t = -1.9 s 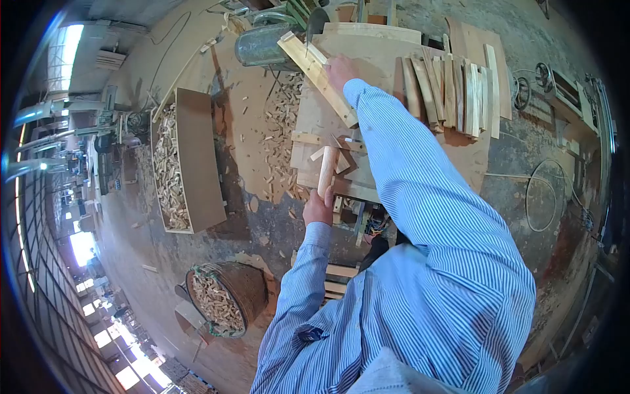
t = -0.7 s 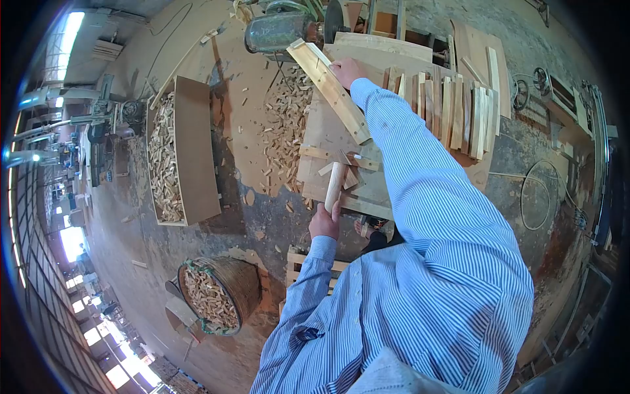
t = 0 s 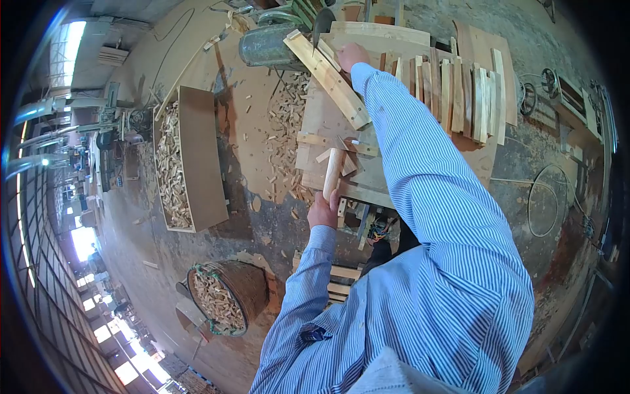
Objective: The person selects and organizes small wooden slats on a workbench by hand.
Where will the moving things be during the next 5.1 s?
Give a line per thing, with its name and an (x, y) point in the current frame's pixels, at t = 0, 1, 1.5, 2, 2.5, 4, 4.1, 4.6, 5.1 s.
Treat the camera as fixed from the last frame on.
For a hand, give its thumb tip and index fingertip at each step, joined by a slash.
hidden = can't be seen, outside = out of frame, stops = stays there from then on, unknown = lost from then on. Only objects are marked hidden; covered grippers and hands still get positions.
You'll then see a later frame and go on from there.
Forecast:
rounded wooden handle of sliding saw jig: (333, 173) (327, 207) (327, 184) (330, 177) (314, 219) (324, 220) (325, 208) stops
small wooden slat: (330, 53) (306, 73) (309, 53) (330, 60) (287, 238) hidden hidden hidden hidden
small wooden slat: hidden hidden hidden hidden (381, 107) (381, 107) (381, 107) (381, 107) (402, 99)
left hand: (336, 191)/(325, 199) (328, 224)/(319, 231) (330, 202)/(320, 208) (335, 197)/(323, 202) (293, 232)/(293, 226) (312, 243)/(309, 238) (324, 233)/(317, 233) (330, 230)/(318, 238) (330, 229)/(319, 239)
right hand: (334, 53)/(336, 53) (313, 82)/(317, 84) (317, 60)/(320, 61) (328, 64)/(332, 64) (297, 252)/(293, 242) (368, 226)/(368, 209) (384, 200)/(386, 182) (375, 147)/(377, 131) (394, 142)/(402, 123)

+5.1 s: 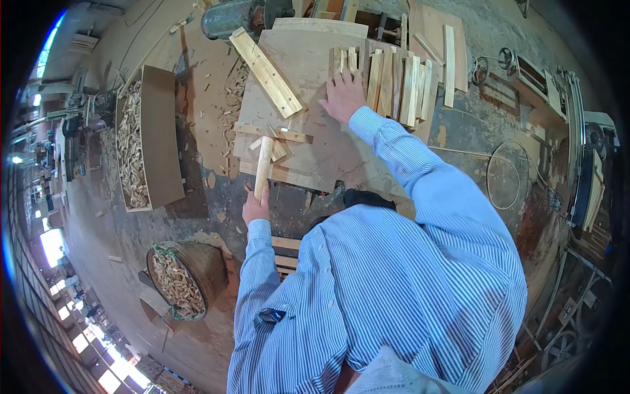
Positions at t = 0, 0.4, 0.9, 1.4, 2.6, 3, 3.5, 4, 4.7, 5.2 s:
rounded wooden handle of sliding saw jig: (263, 167) (264, 167) (269, 162) (274, 158) (276, 135) (274, 158) (276, 155) (278, 128) (273, 158) (275, 160)
small wooden slat: (336, 65) (304, 65) (286, 69) (268, 53) (288, 33) (271, 52) (266, 39) (279, 24) (269, 48) (263, 40)
left hand: (266, 187)/(258, 199) (265, 188)/(256, 199) (265, 186)/(257, 194) (262, 182)/(256, 192) (268, 155)/(260, 166) (264, 181)/(257, 190) (264, 176)/(258, 186) (270, 145)/(262, 156) (264, 180)/(257, 189) (266, 178)/(258, 188)
right hand: (323, 100)/(332, 83) (304, 96)/(307, 77) (289, 86)/(295, 85) (268, 71)/(274, 69) (287, 50)/(294, 42) (275, 69)/(278, 62) (269, 53)/(270, 49) (278, 28)/(280, 27) (267, 59)/(272, 56) (261, 46)/(264, 45)

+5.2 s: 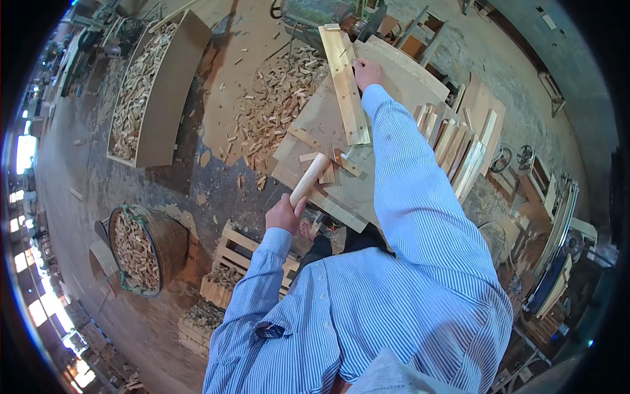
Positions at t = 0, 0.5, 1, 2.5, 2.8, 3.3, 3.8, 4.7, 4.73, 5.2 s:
rounded wooden handle of sliding saw jig: (309, 178) (321, 155) (323, 153) (296, 189) (297, 188) (304, 177) (304, 176) (310, 171) (310, 170) (322, 148)
small wooden slat: (350, 52) (369, 39) (379, 56) hidden hidden hidden hidden hidden hidden hidden
small wooden slat: (422, 116) (422, 116) (422, 116) (422, 116) (422, 116) (415, 105) (413, 104) (348, 57) (349, 57) (351, 45)
left hand: (305, 199)/(290, 204) (325, 173)/(307, 178) (323, 174)/(303, 178) (135, 196)/(138, 186) (256, 215)/(259, 214) (290, 214)/(278, 213) (293, 209)/(281, 214) (309, 191)/(291, 197) (309, 190)/(291, 196) (325, 165)/(305, 171)
right hand: (355, 60)/(356, 59) (371, 43)/(371, 45) (377, 61)/(380, 63) (270, 223)/(272, 206) (363, 182)/(373, 167) (411, 155)/(417, 150) (421, 138)/(428, 123) (356, 75)/(363, 72) (357, 75)/(363, 72) (370, 56)/(374, 56)

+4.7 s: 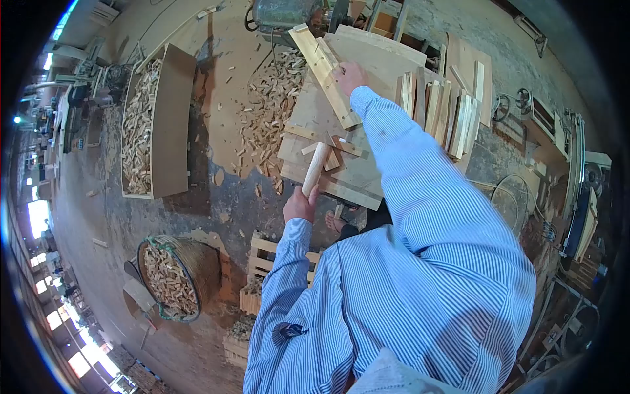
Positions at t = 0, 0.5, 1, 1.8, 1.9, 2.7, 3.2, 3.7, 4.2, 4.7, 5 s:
rounded wooden handle of sliding saw jig: (315, 168) (321, 145) (326, 133) (316, 162) (317, 162) (325, 137) (316, 162) (315, 167) (324, 143) (322, 145) (317, 153)
small wooden slat: (328, 54) (336, 36) (352, 32) (329, 41) (329, 40) (349, 29) (333, 48) (323, 37) (333, 26) (349, 45) (308, 170)
left hand: (317, 187)/(302, 195) (326, 161)/(310, 170) (333, 149)/(315, 159) (319, 179)/(304, 187) (320, 178)/(305, 186) (331, 152)/(315, 160) (320, 179)/(305, 187) (319, 182)/(304, 188) (328, 159)/(313, 167) (327, 162)/(311, 169) (308, 177)/(300, 172)
right hand: (335, 72)/(340, 67) (342, 51)/(346, 50) (356, 47)/(359, 46) (335, 53)/(336, 53) (336, 53)/(337, 52) (357, 36)/(358, 37) (339, 54)/(341, 54) (328, 43)/(330, 45) (336, 27)/(337, 29) (345, 49)/(349, 52) (315, 166)/(314, 158)

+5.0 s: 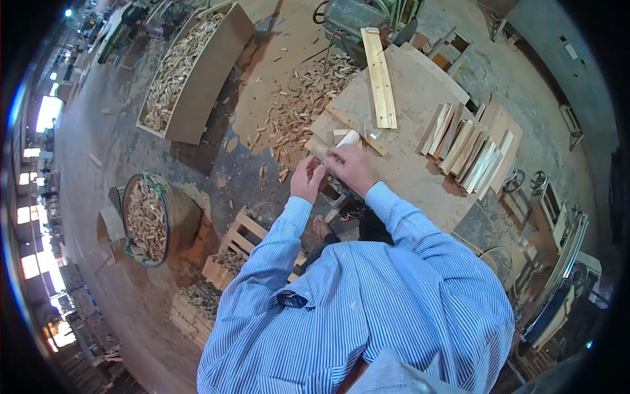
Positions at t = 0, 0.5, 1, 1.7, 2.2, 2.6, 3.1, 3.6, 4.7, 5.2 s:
rounded wooden handle of sliding saw jig: (337, 151) (302, 187) (308, 184) (328, 167) (331, 167) (333, 162) (333, 159) (337, 152) (344, 147) (336, 154)
small wooden slat: (324, 161) (268, 256) hidden hidden hidden hidden hidden hidden hidden hidden
small wooden slat: (432, 128) (432, 128) (432, 128) (423, 115) (402, 121) (389, 89) (378, 78) (381, 64) (384, 67) (377, 57)
left hand: (321, 167)/(315, 161) (260, 245)/(268, 246) (155, 152)/(162, 143) (303, 182)/(299, 179) (304, 182)/(301, 183) (318, 180)/(307, 185) (323, 177)/(309, 181) (327, 172)/(312, 177) (334, 166)/(318, 170) (326, 175)/(309, 179)
right hand: (331, 159)/(333, 152) (296, 198)/(299, 190) (352, 179)/(361, 166) (410, 136)/(421, 129) (423, 125)/(422, 119) (399, 97)/(406, 98) (384, 89)/(389, 91) (385, 74)/(390, 76) (396, 74)/(398, 74) (386, 64)/(385, 65)

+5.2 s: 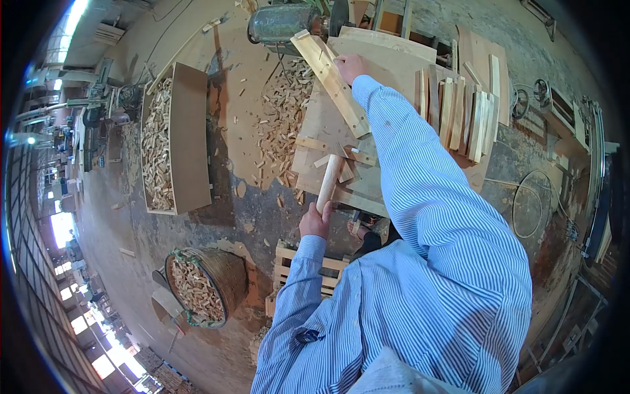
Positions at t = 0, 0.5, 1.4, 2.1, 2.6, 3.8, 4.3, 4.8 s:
rounded wooden handle of sliding saw jig: (329, 181) (333, 165) (330, 174) (329, 187) (331, 177) (328, 180) (310, 237) (312, 233)
small wooden slat: (328, 50) (332, 37) (340, 56) (322, 49) (323, 41) (324, 134) (280, 276) (257, 274)
left hand: (330, 202)/(317, 211) (335, 186)/(322, 193) (332, 196)/(320, 205) (329, 206)/(318, 215) (331, 197)/(320, 206) (327, 200)/(315, 200) (282, 273)/(287, 269) (254, 279)/(263, 272)
right hand: (335, 60)/(335, 60) (339, 45)/(338, 45) (348, 67)/(350, 63) (327, 58)/(329, 56) (329, 50)/(330, 49) (336, 142)/(336, 140) (296, 240)/(293, 228) (303, 231)/(304, 221)

